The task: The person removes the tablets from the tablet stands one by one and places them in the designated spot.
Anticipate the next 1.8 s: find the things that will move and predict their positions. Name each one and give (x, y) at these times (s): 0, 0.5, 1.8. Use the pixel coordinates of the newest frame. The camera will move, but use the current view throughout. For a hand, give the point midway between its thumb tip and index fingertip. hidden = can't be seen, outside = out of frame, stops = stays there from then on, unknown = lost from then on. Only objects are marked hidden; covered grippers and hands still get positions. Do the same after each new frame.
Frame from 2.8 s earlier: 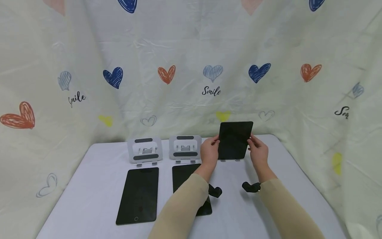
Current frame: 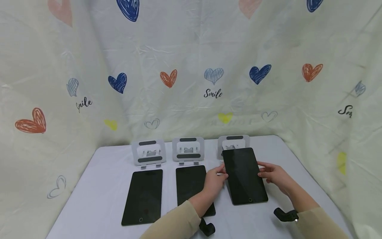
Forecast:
black tablet: (245, 175) (246, 179) (248, 187)
left hand: (232, 169) (234, 175) (237, 187)
right hand: (263, 169) (265, 172) (266, 180)

